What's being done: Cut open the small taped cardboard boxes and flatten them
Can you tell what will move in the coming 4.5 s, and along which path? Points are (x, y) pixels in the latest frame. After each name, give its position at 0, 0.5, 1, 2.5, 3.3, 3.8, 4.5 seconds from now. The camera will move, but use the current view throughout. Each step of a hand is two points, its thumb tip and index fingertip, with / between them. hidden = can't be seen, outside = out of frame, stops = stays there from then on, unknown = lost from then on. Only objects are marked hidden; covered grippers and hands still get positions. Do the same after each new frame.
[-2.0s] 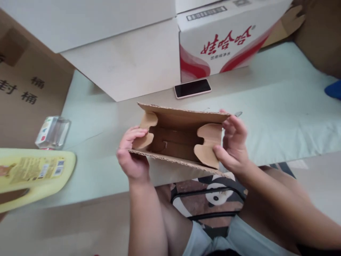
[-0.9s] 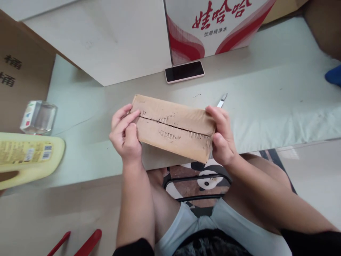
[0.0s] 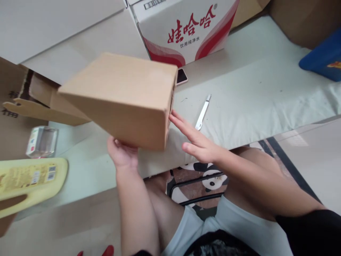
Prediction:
small brown cardboard box: (125, 100) (153, 97) (173, 134) (176, 132) (171, 133) (176, 134) (150, 134)
white utility knife: (203, 112) (203, 112) (203, 112) (296, 136) (248, 170) (292, 147) (211, 107)
left hand: (115, 132)/(124, 127) (138, 128)/(155, 131) (173, 168)/(173, 169) (195, 163)/(192, 145) (197, 164)/(196, 148) (205, 152)/(194, 143) (144, 167)/(136, 158)
right hand: (180, 148)/(165, 119) (186, 137)/(178, 112) (207, 135)/(193, 133) (289, 121)/(248, 125) (219, 150)/(230, 160) (316, 123)/(268, 137) (203, 123)/(202, 115)

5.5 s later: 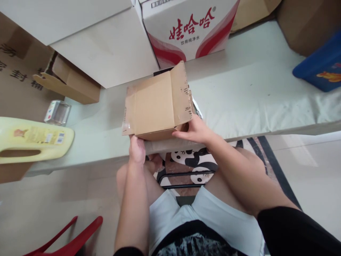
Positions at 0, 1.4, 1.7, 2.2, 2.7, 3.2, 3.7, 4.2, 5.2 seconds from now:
small brown cardboard box: (157, 103) (152, 134) (135, 121) (147, 124) (163, 95) (188, 65) (337, 8) outside outside
small brown cardboard box: (69, 80) (69, 80) (69, 80) (69, 80) (69, 80) (69, 80) (69, 80) (69, 80) (57, 78)
right hand: (172, 133)/(172, 112) (187, 111)/(191, 121) (189, 107)/(188, 104) (189, 104)/(187, 105) (187, 108)/(188, 109) (198, 95)/(202, 99) (288, 76)/(299, 84) (218, 63)/(221, 56) (61, 102)/(54, 100)

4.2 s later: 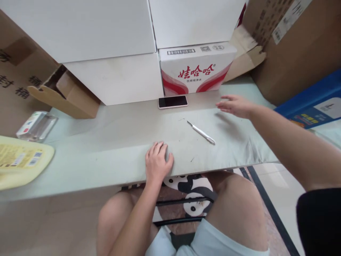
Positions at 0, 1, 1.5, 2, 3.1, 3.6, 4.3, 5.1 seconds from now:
small brown cardboard box: (67, 93) (66, 91) (81, 112) (176, 136) (177, 135) (176, 140) (146, 125) (175, 142)
right hand: (220, 102)/(223, 97) (60, 118)/(51, 114) (80, 128)/(77, 123) (211, 141)/(220, 136) (217, 140)/(210, 132) (220, 138)/(209, 142) (196, 156)/(184, 133) (205, 139)/(201, 130)

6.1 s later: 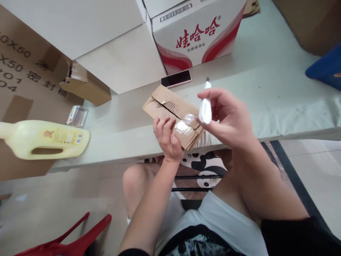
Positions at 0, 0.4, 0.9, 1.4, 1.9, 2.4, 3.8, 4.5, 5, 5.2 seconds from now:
small brown cardboard box: (173, 116) (176, 117) (175, 116) (175, 116) (176, 117) (157, 126) (160, 122) (148, 117) (178, 93) (208, 62)
white utility knife: (206, 105) (232, 120) (221, 124) (217, 126) (249, 116) (200, 107) (192, 113) stops
left hand: (173, 135)/(176, 121) (172, 137)/(177, 124) (172, 137)/(177, 124) (172, 137)/(177, 125) (169, 138)/(173, 126) (132, 140)/(137, 134) (129, 136)/(134, 137) (117, 132)/(128, 128) unknown
right hand: (195, 116)/(197, 102) (221, 111)/(201, 120) (211, 116)/(199, 131) (205, 118)/(199, 134) (242, 101)/(216, 108) (195, 123)/(195, 113) (187, 116)/(189, 124) (200, 104)/(200, 102) (212, 96)/(210, 97) (227, 86)/(229, 92)

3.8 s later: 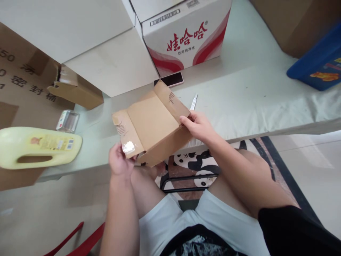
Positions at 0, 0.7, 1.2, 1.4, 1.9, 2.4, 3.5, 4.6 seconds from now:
small brown cardboard box: (153, 124) (140, 119) (168, 96) (194, 66) (286, 40) (214, 13) hidden hidden
small brown cardboard box: (76, 88) (76, 88) (76, 88) (76, 88) (76, 88) (76, 88) (68, 88) (162, 119)
left hand: (122, 140)/(128, 140) (109, 136)/(120, 131) unknown
right hand: (179, 118)/(182, 124) (191, 105)/(191, 103) (202, 98)/(200, 98) (214, 88)/(217, 93) (297, 81)/(295, 93) (206, 94)/(207, 93) (73, 100)/(69, 101) (194, 123)/(196, 127)

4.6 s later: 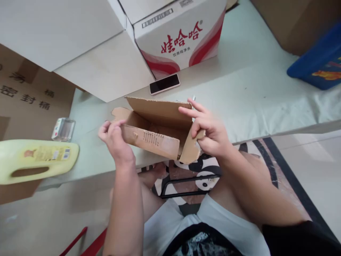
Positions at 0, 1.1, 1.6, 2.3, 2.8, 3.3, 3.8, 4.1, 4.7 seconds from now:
small brown cardboard box: (159, 129) (163, 137) (163, 137) (140, 120) (163, 132) (165, 134) (165, 132) (164, 132) (162, 132)
white utility knife: (193, 102) (193, 102) (193, 102) (193, 102) (193, 102) (197, 99) (202, 104) (233, 109) (219, 139)
right hand: (192, 133)/(194, 138) (186, 129)/(181, 128) (186, 128)/(179, 125) (179, 141)/(160, 123) (184, 124)/(177, 122) (190, 118)/(191, 115) (203, 113)/(197, 114) (239, 103)/(229, 107) (219, 132)/(204, 134)

